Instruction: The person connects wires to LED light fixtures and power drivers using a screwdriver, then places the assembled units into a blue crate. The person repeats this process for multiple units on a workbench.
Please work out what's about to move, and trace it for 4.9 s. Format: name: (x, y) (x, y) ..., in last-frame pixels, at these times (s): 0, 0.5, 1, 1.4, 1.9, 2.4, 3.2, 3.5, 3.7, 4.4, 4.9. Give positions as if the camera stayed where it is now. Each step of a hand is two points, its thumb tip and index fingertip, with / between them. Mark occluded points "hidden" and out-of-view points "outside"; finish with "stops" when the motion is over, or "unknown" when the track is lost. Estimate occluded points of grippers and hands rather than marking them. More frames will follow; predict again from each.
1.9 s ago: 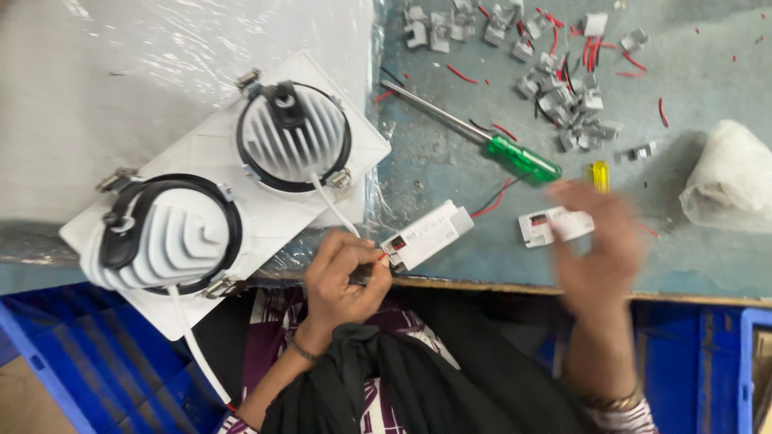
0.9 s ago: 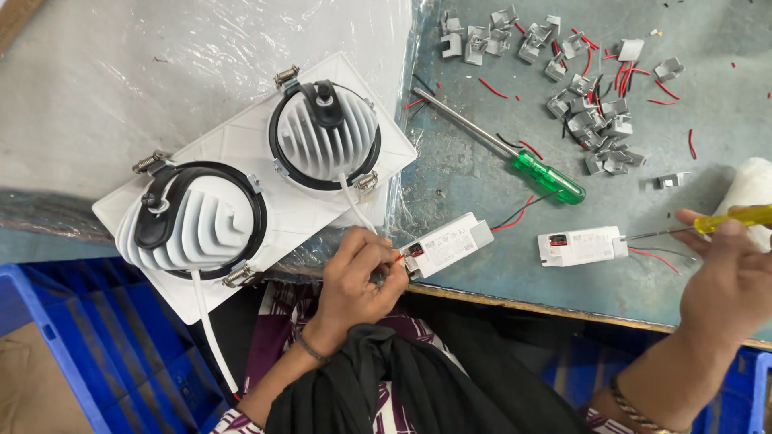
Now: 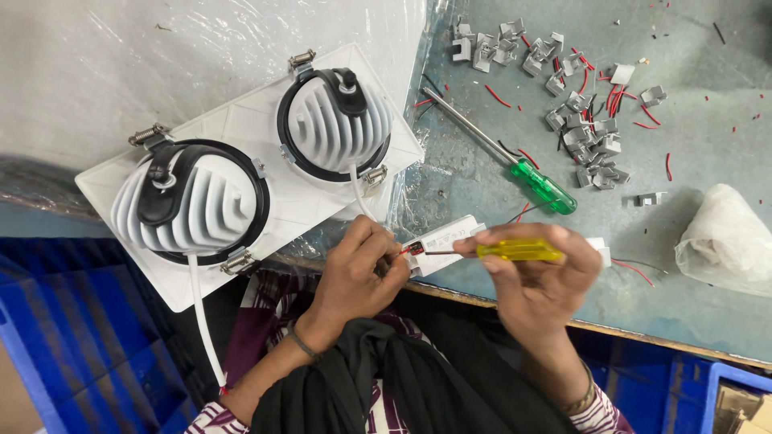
yellow-handled screwdriver: (504, 251) (486, 247) (479, 252) (480, 246) (477, 249) (497, 251) (525, 283) (573, 290) (520, 271) (506, 262) (498, 269)
left hand: (402, 257)/(393, 249) (411, 253)/(400, 250) (410, 253)/(401, 252) (409, 256)/(400, 251) (407, 256)/(399, 250) (413, 259)/(402, 252) (410, 292)/(401, 279) (415, 289)/(406, 274) (418, 287)/(410, 273) (424, 284)/(413, 274) (423, 281)/(416, 269)
right hand: (495, 256)/(552, 228) (476, 256)/(510, 222) (470, 256)/(493, 237) (469, 250)/(497, 234) (469, 251)/(500, 229) (486, 259)/(475, 231) (535, 287)/(559, 275) (538, 291)/(593, 276) (511, 276)/(556, 264) (488, 267)/(542, 256) (480, 268)/(532, 262)

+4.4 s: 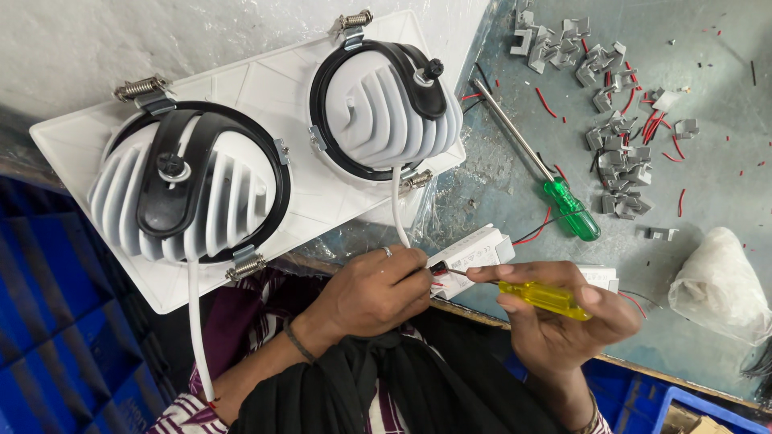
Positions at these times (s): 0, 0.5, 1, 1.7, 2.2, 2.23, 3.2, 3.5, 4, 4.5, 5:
white LED driver box: (468, 258) (467, 259) (459, 257) (453, 265) (451, 265) (451, 265) (461, 262) (463, 260) (467, 258) stops
yellow-handled screwdriver: (531, 293) (519, 298) (561, 234) (480, 280) (476, 282) (477, 282) (523, 278) (601, 326) (588, 320) (536, 291) (535, 289)
left hand: (429, 293)/(420, 282) (428, 290)/(424, 278) (423, 279)/(421, 268) (423, 284)/(418, 281) (418, 281)/(410, 283) (418, 281)/(410, 283) (411, 288)/(419, 268) (415, 283)/(423, 267) (418, 281)/(429, 267) (427, 279)/(428, 267) (427, 281)/(429, 268)
right hand: (504, 289)/(571, 295) (494, 288)/(559, 298) (542, 240)/(583, 204) (456, 292)/(450, 244) (454, 293)/(448, 244) (454, 293)/(447, 244) (500, 288)/(511, 234) (578, 326)/(654, 312) (565, 310)/(631, 317) (515, 288)/(575, 287) (507, 284)/(561, 294)

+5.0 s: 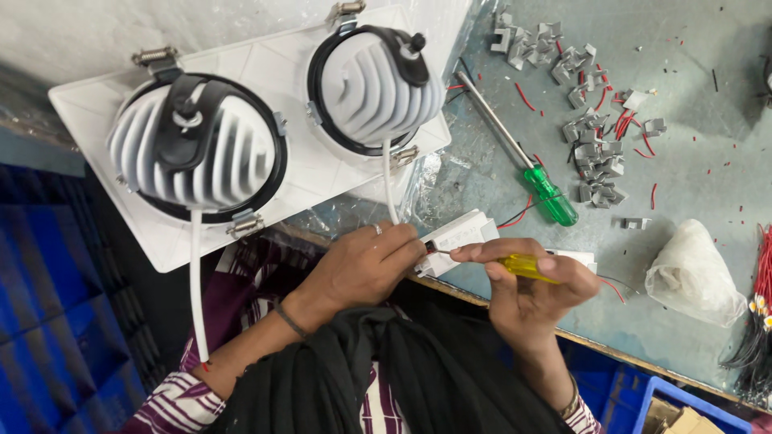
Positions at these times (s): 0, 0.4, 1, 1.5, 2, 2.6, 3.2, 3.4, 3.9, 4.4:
white twin LED downlight fixture: (259, 135) (259, 135) (259, 135) (259, 135) (259, 135) (279, 120) (294, 88) stops
white LED driver box: (456, 241) (448, 242) (450, 241) (449, 242) (447, 242) (459, 107) (465, 121) stops
white LED driver box: (569, 259) (569, 259) (569, 259) (569, 259) (569, 259) (569, 259) (548, 260) (496, 248) (467, 234) (463, 232)
yellow-handled screwdriver: (516, 264) (503, 274) (495, 272) (489, 273) (490, 271) (476, 99) (562, 260) (506, 255) (483, 252) (474, 258)
left hand: (415, 264)/(418, 250) (404, 265)/(412, 251) (403, 255)/(404, 250) (399, 259)/(402, 254) (405, 305)/(418, 287) (199, 287)/(247, 248) (363, 215)/(380, 197) (384, 212)/(399, 190) (392, 251)/(419, 230) (396, 228)/(393, 223)
right hand: (491, 262)/(540, 267) (481, 267)/(527, 275) (475, 269)/(521, 273) (473, 267)/(518, 271) (468, 275)/(474, 238) (482, 97)/(453, 74) (522, 272)/(542, 230) (470, 264)/(489, 224) (442, 251)/(452, 212) (431, 255)/(439, 227)

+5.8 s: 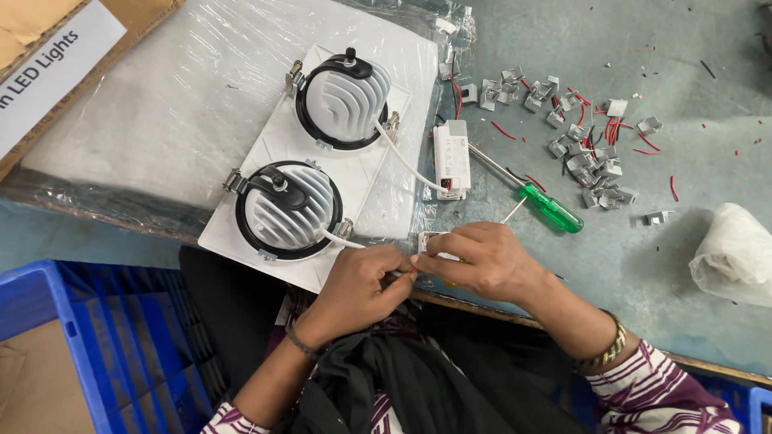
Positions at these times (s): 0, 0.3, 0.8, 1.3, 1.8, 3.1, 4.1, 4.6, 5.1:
white LED driver box: (449, 246) (454, 249) (444, 270) (448, 266) (450, 266) (448, 266) (447, 264) (448, 266) (444, 270)
yellow-handled screwdriver: (454, 278) (544, 211) (476, 273) (523, 269) (562, 277) (495, 252) (487, 257) (499, 264) (475, 277)
left hand: (408, 278)/(404, 275) (411, 278)/(405, 275) (408, 282)/(403, 274) (407, 281)/(400, 276) (410, 283)/(403, 276) (426, 278)/(418, 272) (422, 276)/(415, 268) (423, 275)/(421, 267) (423, 284)/(422, 276)
right hand: (443, 274)/(418, 259) (464, 261)/(451, 242) (462, 289)/(439, 248) (488, 301)/(494, 230) (558, 291)/(562, 252) (483, 265)/(511, 232) (469, 266)/(498, 243) (469, 271)/(470, 250) (449, 296)/(436, 252)

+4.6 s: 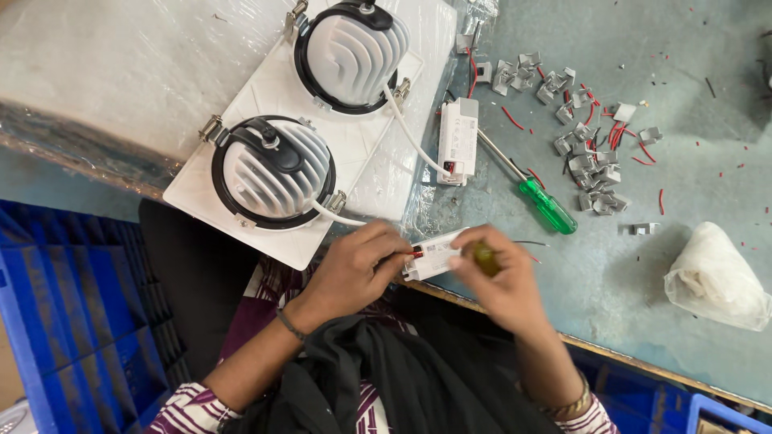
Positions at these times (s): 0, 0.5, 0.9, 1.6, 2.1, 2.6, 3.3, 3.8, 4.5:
white LED driver box: (437, 254) (435, 260) (436, 261) (435, 261) (435, 259) (435, 259) (449, 246) stops
yellow-handled screwdriver: (485, 257) (457, 267) (461, 267) (461, 267) (458, 266) (457, 267) (507, 275) (529, 270) (487, 253)
left hand: (407, 260)/(406, 251) (406, 269)/(405, 261) (409, 274)/(408, 264) (402, 277)/(398, 268) (400, 275)/(394, 267) (401, 267)/(397, 264) (402, 262)/(406, 242) (404, 260)/(409, 237) (404, 273)/(413, 247)
right hand: (454, 261)/(458, 240) (431, 284)/(424, 237) (434, 284)/(426, 241) (433, 286)/(424, 241) (434, 286)/(424, 241) (432, 285)/(423, 240) (525, 274)/(550, 254) (526, 265)/(580, 253) (494, 260)/(539, 242)

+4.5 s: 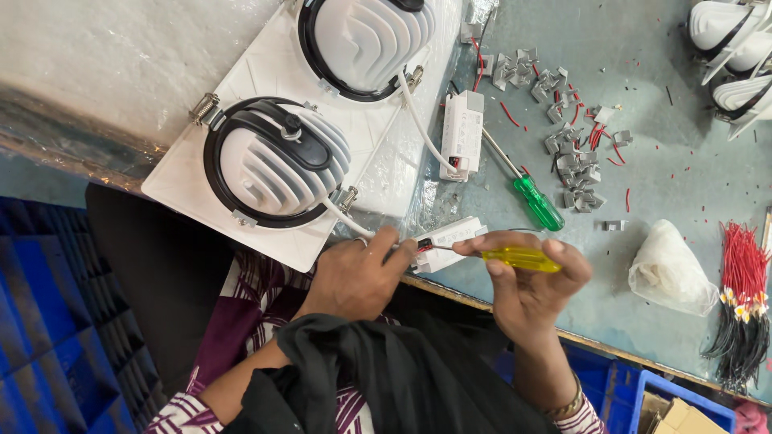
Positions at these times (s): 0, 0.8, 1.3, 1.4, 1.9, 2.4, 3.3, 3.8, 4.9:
white LED driver box: (449, 244) (448, 244) (447, 247) (447, 247) (442, 247) (436, 247) (431, 247) (436, 244) (442, 242)
yellow-handled screwdriver: (509, 257) (503, 254) (499, 253) (498, 252) (499, 254) (494, 256) (570, 259) (569, 242) (569, 242)
grey plastic terminal cover: (555, 113) (555, 113) (555, 113) (555, 113) (555, 113) (555, 113) (555, 113) (547, 116) (436, 226)
left hand: (398, 268)/(408, 242) (406, 266)/(409, 247) (404, 275)/(410, 253) (401, 274)/(406, 255) (394, 271)/(396, 259) (388, 266)/(393, 253) (397, 281)/(391, 234) (393, 272)/(392, 232) (409, 272)/(406, 233)
right hand: (494, 257)/(545, 243) (494, 259)/(534, 246) (480, 260)/(516, 257) (478, 261)/(515, 259) (466, 268)/(506, 262) (456, 266)/(496, 258) (545, 255)/(560, 247) (530, 108)/(541, 80) (443, 236)/(437, 212)

